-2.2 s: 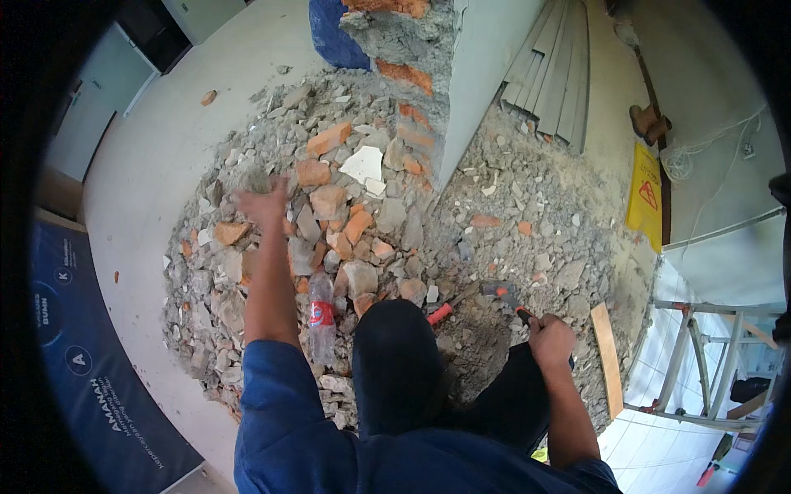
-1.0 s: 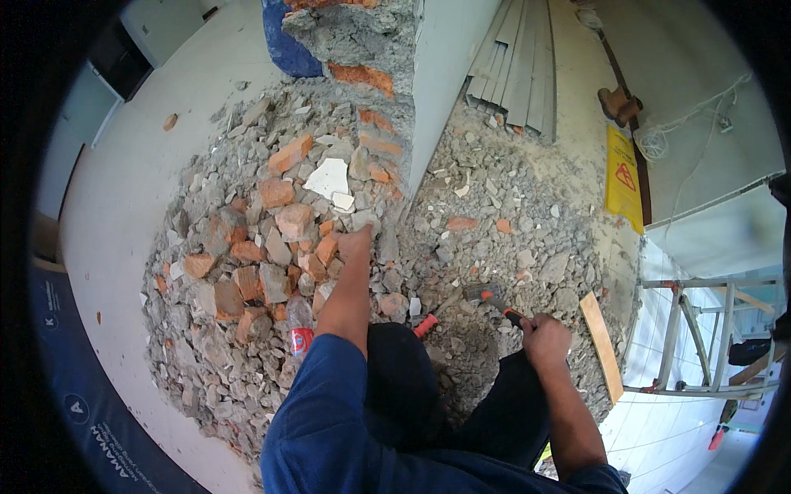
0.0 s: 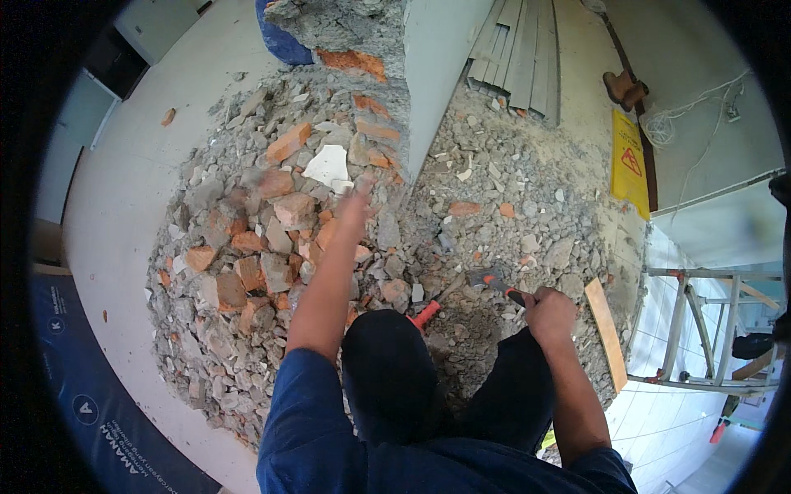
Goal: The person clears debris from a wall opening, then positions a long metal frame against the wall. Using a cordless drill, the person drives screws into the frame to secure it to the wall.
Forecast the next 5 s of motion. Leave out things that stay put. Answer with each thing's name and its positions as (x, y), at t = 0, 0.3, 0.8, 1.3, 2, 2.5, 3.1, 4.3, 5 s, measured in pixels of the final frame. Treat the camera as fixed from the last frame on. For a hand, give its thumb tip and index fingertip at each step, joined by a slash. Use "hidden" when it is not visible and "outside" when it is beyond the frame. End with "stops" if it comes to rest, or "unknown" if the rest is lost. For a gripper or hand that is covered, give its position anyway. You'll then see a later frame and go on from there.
sledgehammer with orange and black handle: (507, 290) (508, 291) (509, 286) (510, 285) (514, 291) (510, 286) (513, 287) (521, 278) hidden
orange brick fragment: (325, 233) (325, 233) (325, 233) (325, 233) (314, 231) (298, 242) (298, 244) hidden hidden
left hand: (365, 178)/(352, 188) (403, 233)/(378, 208) (348, 208)/(323, 190) (353, 259)/(352, 244) (326, 252)/(330, 241) (316, 267)/(305, 251) (388, 230)/(367, 214) (425, 268)/(424, 245) (573, 467)/(545, 431)
right hand: (528, 297)/(539, 305) (527, 300)/(539, 307) (539, 296)/(549, 302) (539, 293)/(550, 300) (541, 298)/(551, 306) (542, 295)/(552, 301) (542, 293)/(553, 301) (530, 271)/(534, 271) (568, 407)/(572, 413)

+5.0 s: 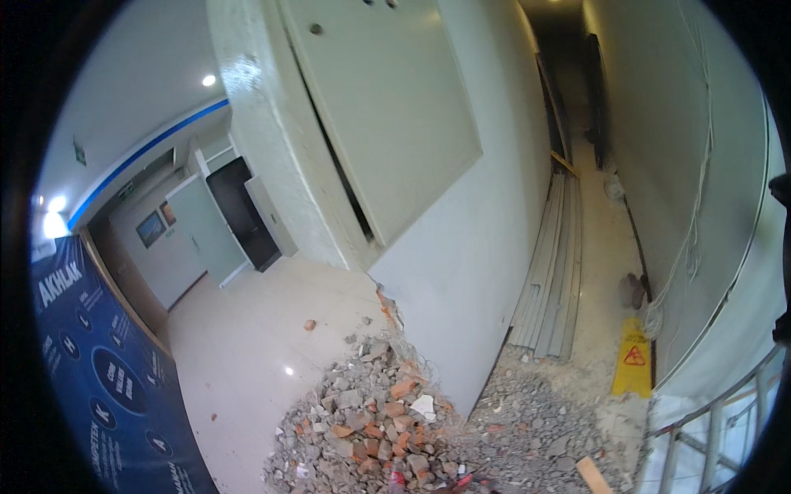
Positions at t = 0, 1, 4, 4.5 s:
sledgehammer with orange and black handle: hidden outside (482, 413) (456, 361)
beige electrical panel door: (389, 111) (418, 96) (523, 107) (523, 107)
left hand: outside/(467, 491) outside (497, 410)/(491, 427) (485, 349)/(488, 370)
right hand: outside (377, 224)/(405, 154) unknown

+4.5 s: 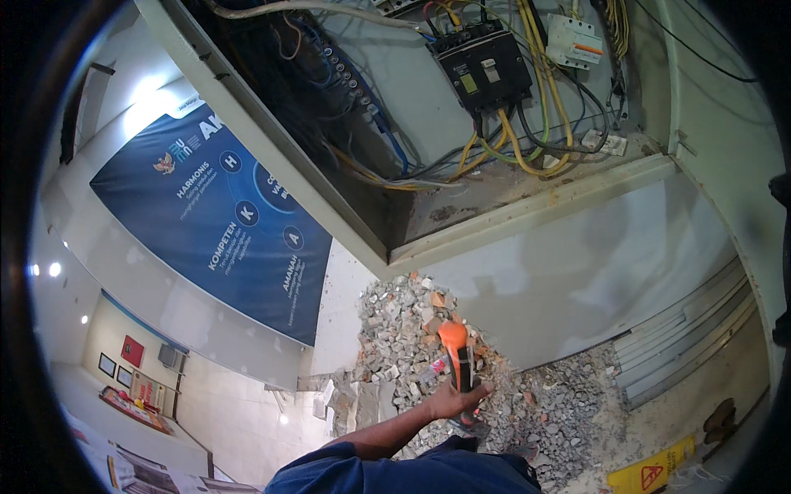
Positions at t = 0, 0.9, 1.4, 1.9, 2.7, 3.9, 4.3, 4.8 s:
sledgehammer with orange and black handle: (461, 370) (444, 279) (459, 264) (448, 273) (436, 276) (437, 287) (469, 346) (436, 427)
left hand: (488, 386)/(475, 399) (414, 214)/(433, 253) (437, 195)/(441, 229) (426, 210)/(437, 253) (396, 185)/(402, 226) (402, 196)/(409, 237) (499, 335)/(495, 366) (445, 434)/(438, 435)

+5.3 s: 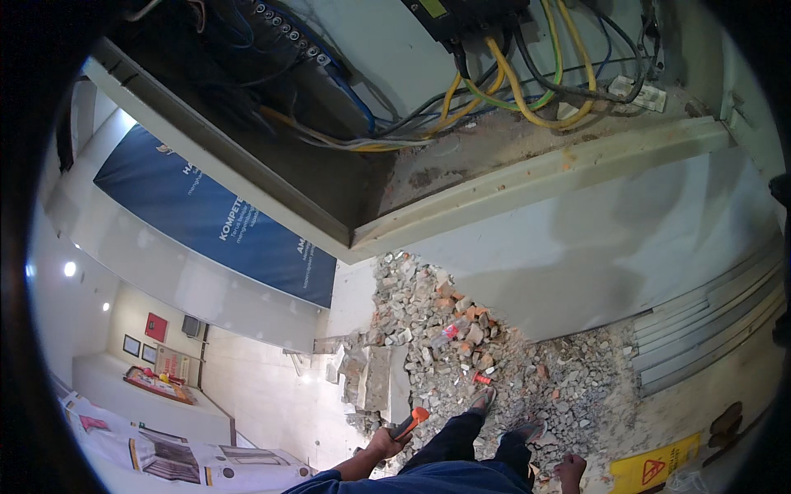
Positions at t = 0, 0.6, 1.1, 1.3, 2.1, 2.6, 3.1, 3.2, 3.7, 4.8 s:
sledgehammer with orange and black handle: (405, 426) (422, 420) (424, 409) (424, 396) (432, 366) (445, 400) (462, 443) (462, 471) outside outside
left hand: (413, 438)/(405, 438) (429, 430)/(422, 429) (426, 421)/(419, 420) (427, 408)/(419, 407) (428, 385)/(417, 381) (437, 409)/(438, 400) (469, 469)/(486, 465) outside outside (414, 383)/(423, 368)
right hand: (568, 456)/(564, 463) (569, 480)/(566, 485) (573, 468)/(568, 473) (571, 476)/(562, 480) outside (495, 488)/(492, 487) (482, 469)/(469, 455) (494, 484)/(481, 463) outside outside

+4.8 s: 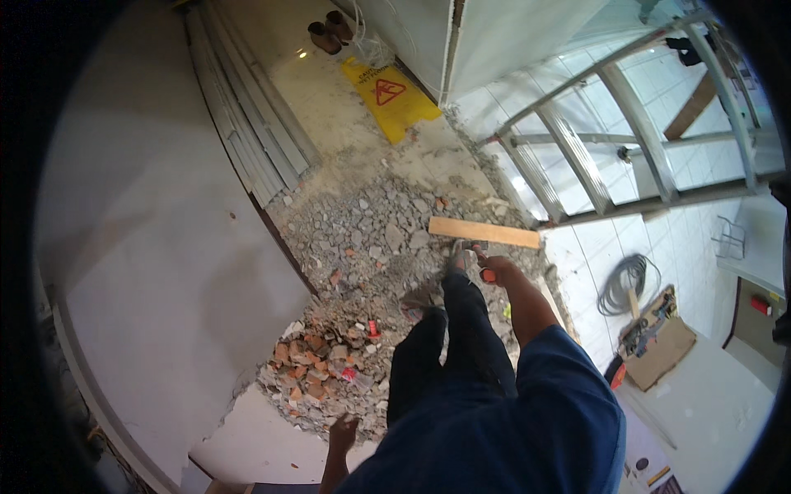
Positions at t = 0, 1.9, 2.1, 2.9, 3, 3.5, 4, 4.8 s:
long grey metal frame: hidden hidden hidden (212, 98) (212, 98) (212, 98) (212, 98) (173, 69)
left hand: (357, 419)/(346, 413) (259, 158)/(255, 160) (265, 188)/(259, 189) (242, 114)/(246, 124) (233, 108)/(236, 114) (239, 123)/(243, 125) (237, 141)/(244, 146) (191, 97)/(196, 100)
right hand: (476, 256)/(478, 261) (464, 169)/(463, 174) (461, 152)/(467, 155) (368, 37)/(373, 40) (356, 31)/(360, 36) (386, 13)/(393, 19) outside (248, 38)/(258, 38)

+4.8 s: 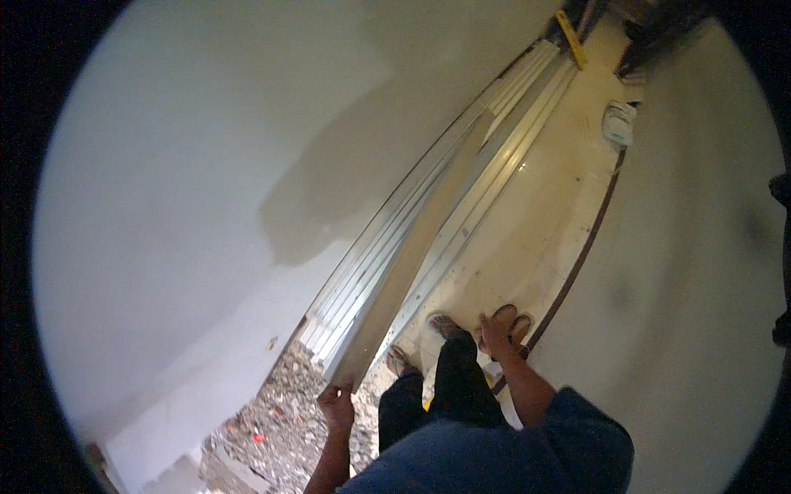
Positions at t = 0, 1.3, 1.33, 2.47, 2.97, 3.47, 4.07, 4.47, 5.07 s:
long grey metal frame: (410, 253) outside outside outside hidden hidden outside (146, 485) (116, 449)
left hand: (349, 381)/(348, 381) outside outside outside unknown
right hand: (476, 317)/(477, 326) (345, 415)/(349, 420) (340, 421)/(345, 426) outside (241, 484)/(248, 473) (338, 493)/(350, 490) (302, 483)/(313, 475) (289, 479)/(301, 472) (295, 491)/(305, 488)

